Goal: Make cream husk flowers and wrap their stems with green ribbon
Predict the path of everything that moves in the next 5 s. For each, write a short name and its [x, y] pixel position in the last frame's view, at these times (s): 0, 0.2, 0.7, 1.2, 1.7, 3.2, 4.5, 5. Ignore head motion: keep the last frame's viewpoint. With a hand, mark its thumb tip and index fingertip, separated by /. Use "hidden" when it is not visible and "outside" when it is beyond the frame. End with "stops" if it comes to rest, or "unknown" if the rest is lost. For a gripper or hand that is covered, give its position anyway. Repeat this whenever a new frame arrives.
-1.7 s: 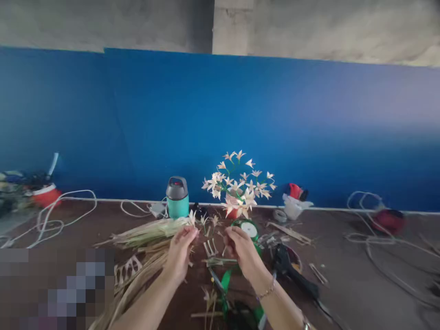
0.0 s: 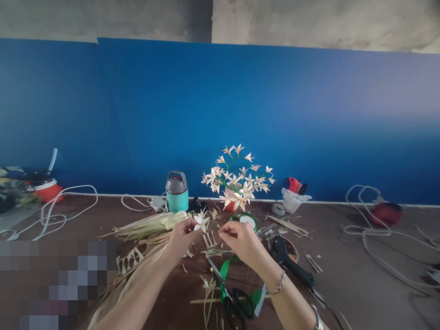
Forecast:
right hand: [222, 234]/[219, 238] [223, 235]/[219, 239] [227, 231]/[223, 235] [217, 238]/[215, 240] [215, 240]/[214, 241] [211, 243]/[211, 242] [204, 236]/[209, 241] [204, 236]/[206, 244]

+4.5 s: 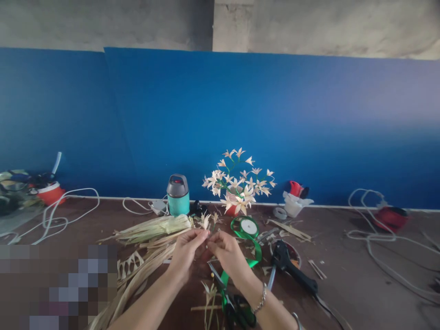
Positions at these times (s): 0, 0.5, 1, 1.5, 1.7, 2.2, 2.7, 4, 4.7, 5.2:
cream husk flower: [204, 223] [201, 221] [209, 223] [213, 231] [216, 230] [215, 228] [208, 222] [206, 225] [200, 220] [199, 219]
left hand: [208, 232]/[208, 237] [205, 230]/[205, 231] [211, 232]/[212, 238] [218, 243]/[216, 245] [219, 241]/[214, 247] [217, 240]/[213, 245] [212, 236]/[209, 241] [209, 235]/[208, 246] [201, 227]/[201, 234] [202, 225]/[204, 230]
right hand: [205, 240]/[210, 246] [205, 241]/[207, 248] [216, 231]/[214, 237] [216, 237]/[218, 241] [216, 236]/[218, 243] [217, 237]/[216, 239] [207, 242]/[208, 245] unknown

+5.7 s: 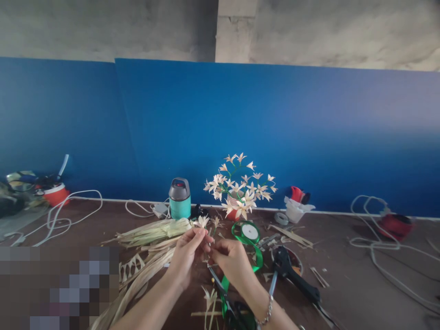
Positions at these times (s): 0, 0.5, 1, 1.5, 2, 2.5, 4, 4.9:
cream husk flower: [202, 224] [214, 235] [217, 235] [221, 234] [222, 232] [218, 231] [224, 241] [226, 245]
black hot glue gun: [288, 268] [288, 268] [288, 268] [288, 268] [288, 268] [288, 268] [270, 276] [253, 282]
left hand: [205, 230]/[205, 236] [216, 243]/[213, 254] [219, 251]/[217, 252] [218, 255]/[217, 250] [222, 247]/[222, 251] [217, 245]/[214, 252] [224, 254]/[220, 263] [225, 258]/[220, 266]
right hand: [209, 252]/[205, 256] [217, 242]/[214, 246] [215, 243]/[216, 247] [215, 240]/[216, 248] [215, 236]/[219, 247] [216, 249]/[214, 245] [263, 274]/[263, 275] [245, 279]/[250, 287]

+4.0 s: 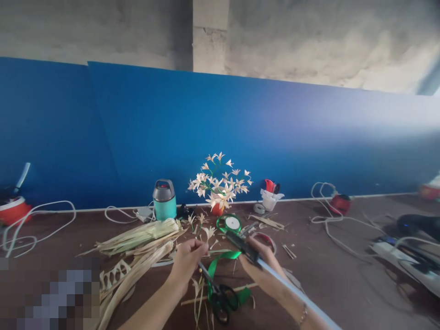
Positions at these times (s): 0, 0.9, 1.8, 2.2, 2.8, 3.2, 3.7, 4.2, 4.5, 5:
black hot glue gun: [246, 249] [233, 259] [232, 258] [235, 252] [241, 270] [273, 254] [270, 258] stops
green ribbon: [213, 267] [213, 267] [213, 267] [213, 267] [213, 267] [213, 267] [213, 266] [234, 258] [217, 272] [218, 275]
right hand: [243, 254]/[244, 255] [230, 263]/[234, 269] [228, 263]/[230, 268] [229, 259]/[228, 259] [248, 279]/[244, 273] [289, 269]/[278, 254] [250, 290]/[248, 290] [226, 237]/[227, 241] [215, 243]/[215, 242] [217, 242]/[221, 245]

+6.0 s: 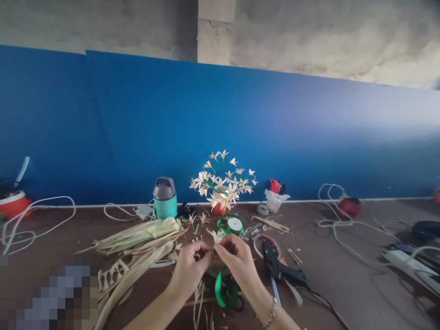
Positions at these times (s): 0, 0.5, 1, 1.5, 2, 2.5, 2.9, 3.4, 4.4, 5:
green ribbon: [219, 284] [218, 280] [217, 273] [216, 269] [214, 265] [212, 267] [213, 267] [213, 264] [212, 268] [213, 269]
left hand: [214, 251]/[214, 258] [212, 251]/[213, 257] [214, 252]/[215, 261] [217, 254]/[217, 263] [209, 249]/[212, 249] [215, 251]/[216, 257] [214, 249]/[213, 257] [210, 243]/[209, 251] [213, 245]/[210, 254] [213, 245]/[209, 255]
right hand: [217, 245]/[220, 250] [217, 247]/[215, 254] [219, 249]/[218, 256] [220, 251]/[224, 260] [221, 249]/[225, 259] [215, 253]/[221, 263] [215, 253]/[219, 261] [219, 247]/[221, 251] [215, 257]/[215, 260] [215, 254]/[216, 260]

